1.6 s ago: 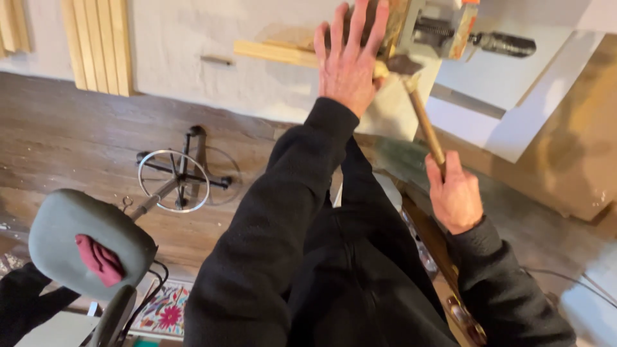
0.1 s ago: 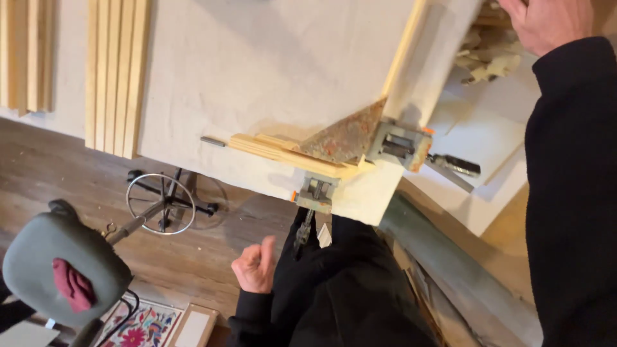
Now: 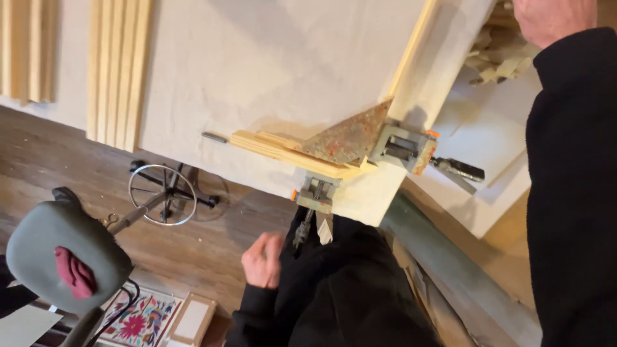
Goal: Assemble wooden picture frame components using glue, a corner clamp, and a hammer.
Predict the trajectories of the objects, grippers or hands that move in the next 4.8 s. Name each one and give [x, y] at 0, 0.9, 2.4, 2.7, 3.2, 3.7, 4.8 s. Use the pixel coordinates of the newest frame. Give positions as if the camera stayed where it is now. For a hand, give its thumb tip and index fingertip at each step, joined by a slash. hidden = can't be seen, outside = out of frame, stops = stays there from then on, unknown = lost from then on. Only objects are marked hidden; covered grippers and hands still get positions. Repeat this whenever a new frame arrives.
paint-stained triangular plate: [352, 138] [352, 138] [352, 138] [352, 138] [359, 147] [314, 110] [314, 110]
gray metal corner clamp: [399, 148] [395, 154] [388, 151] [392, 158] stops
joined wooden frame piece: [410, 53] [410, 53] [410, 53] [410, 53] [410, 53] [386, 104] outside
left hand: [279, 238]/[276, 238] [312, 245]/[309, 238] [330, 206]/[296, 180] [328, 179]/[319, 145] [347, 179]/[333, 135] [326, 169]/[316, 127] outside

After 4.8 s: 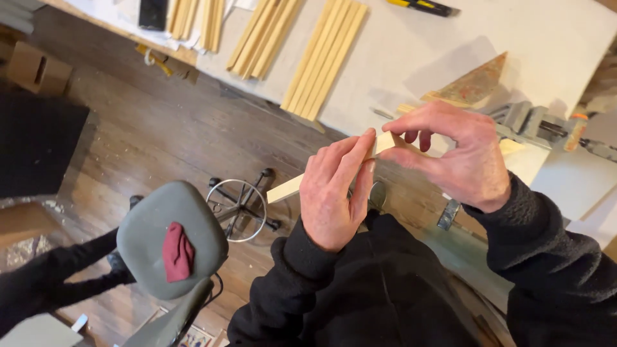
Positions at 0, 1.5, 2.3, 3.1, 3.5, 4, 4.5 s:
joined wooden frame piece: [328, 172] [244, 136] [285, 48] [281, 33] [295, 25] stops
yellow and black utility knife: [422, 6] [422, 6] [422, 6] [422, 6] outside [521, 205] [489, 181]
left hand: [371, 164]/[369, 129] [289, 114]/[274, 99] [270, 113]/[261, 107] [279, 89]/[263, 65] [305, 80]/[286, 45] [453, 145]/[474, 127] [450, 143]/[472, 133]
right hand: [387, 155]/[390, 127] [396, 116]/[394, 116] [361, 165]/[362, 172] [396, 20]/outside [410, 4]/outside [510, 176]/[527, 179] [481, 161]/[498, 143]

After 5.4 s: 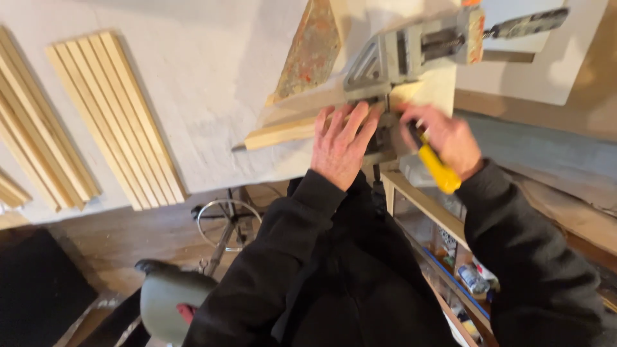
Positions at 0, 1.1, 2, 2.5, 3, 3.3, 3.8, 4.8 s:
yellow and black utility knife: [431, 159] [438, 153] [481, 137] [357, 144] [163, 21] outside [174, 3] [174, 3]
long wooden molding strip: hidden hidden hidden hidden hidden hidden [20, 121] [36, 268]
left hand: [362, 138]/[376, 111] [363, 142]/[378, 117] [402, 161]/[390, 136] [163, 215]/[181, 224] [103, 229]/[127, 229] [50, 183]/[29, 180] [56, 157]/[58, 164] [61, 283]/[42, 279]
right hand: [412, 126]/[413, 113] [413, 134]/[419, 124] [444, 142]/[450, 130] [321, 166]/[326, 160] [163, 56]/[159, 29] [168, 18]/outside [100, 110]/[92, 100] outside

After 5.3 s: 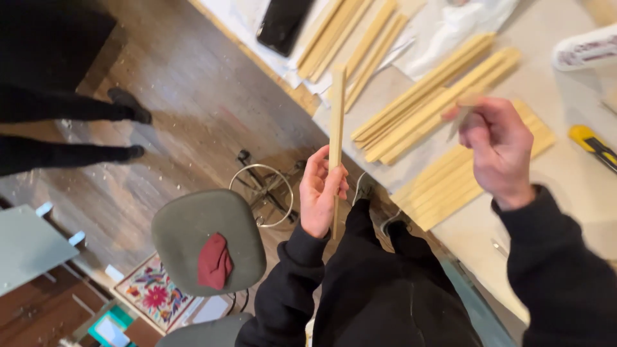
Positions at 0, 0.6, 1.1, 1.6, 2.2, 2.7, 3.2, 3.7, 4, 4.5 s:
long wooden molding strip: [336, 145] [468, 171] [530, 222] [595, 259] [562, 264] [578, 255] [485, 296] [423, 309] [459, 306] [482, 299]
short wooden molding strip: [461, 118] [532, 220] [567, 232] [612, 252] [586, 267] [598, 253] [505, 290] [466, 293] hidden hidden
tan sanding block: outside outside outside outside outside [566, 284] outside outside outside outside
left hand: [341, 170]/[334, 147] [452, 206]/[451, 176] [496, 253]/[513, 225] [573, 284]/outside [552, 287]/[591, 254] [558, 301]/[567, 259] [489, 328]/[489, 284] [438, 316]/[457, 299] outside/[452, 307] outside/[467, 315]
right hand: [467, 120]/[457, 104] [557, 206]/[507, 195] [557, 235]/[553, 218] [573, 255]/[568, 246] outside outside outside [605, 331]/outside outside [557, 314]/[582, 337]

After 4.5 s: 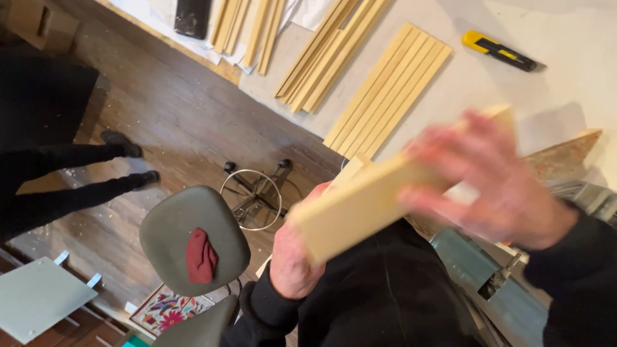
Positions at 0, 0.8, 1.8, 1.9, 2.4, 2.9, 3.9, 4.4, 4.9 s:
long wooden molding strip: [342, 175] [334, 207] [355, 163] [362, 162] [383, 138] [379, 139] [377, 134] [367, 122] [301, 158]
short wooden molding strip: hidden [351, 194] [391, 149] [400, 148] [419, 127] [413, 130] [413, 123] [402, 110] [327, 136]
tan sanding block: [395, 188] [512, 52] [554, 5] [561, 8] stops
left hand: [324, 234]/[331, 193] [344, 228]/[340, 184] [376, 175]/[378, 140] [385, 169]/[387, 135] [401, 150]/[405, 119] [399, 152]/[400, 118] [405, 138]/[404, 109] [395, 125]/[391, 95] [326, 151]/[315, 125]
right hand: [425, 179]/[417, 175] [497, 115]/[495, 95] [554, 48]/[559, 31] [543, 42]/[556, 24] [432, 115]/[438, 101] [424, 117]/[430, 103] [420, 111]/[424, 96] [412, 93]/[413, 79] outside

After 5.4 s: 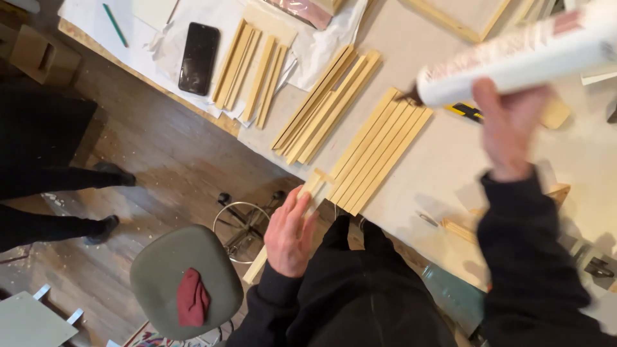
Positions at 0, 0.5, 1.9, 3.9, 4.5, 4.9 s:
long wooden molding strip: [283, 227] [302, 219] [330, 246] [269, 233] [313, 234] [324, 243]
short wooden molding strip: [314, 200] [345, 210] [381, 248] [312, 226] [360, 254] [371, 265]
white glue bottle with brown nozzle: [521, 60] [550, 174] [556, 183] hidden hidden hidden
left hand: [312, 214]/[301, 192] [339, 221]/[338, 195] [367, 261]/[376, 235] [304, 243]/[304, 207] [335, 262]/[358, 232] [345, 275]/[368, 245]
right hand: [480, 81]/[507, 51] [615, 210]/[589, 158] [571, 200]/outside unknown

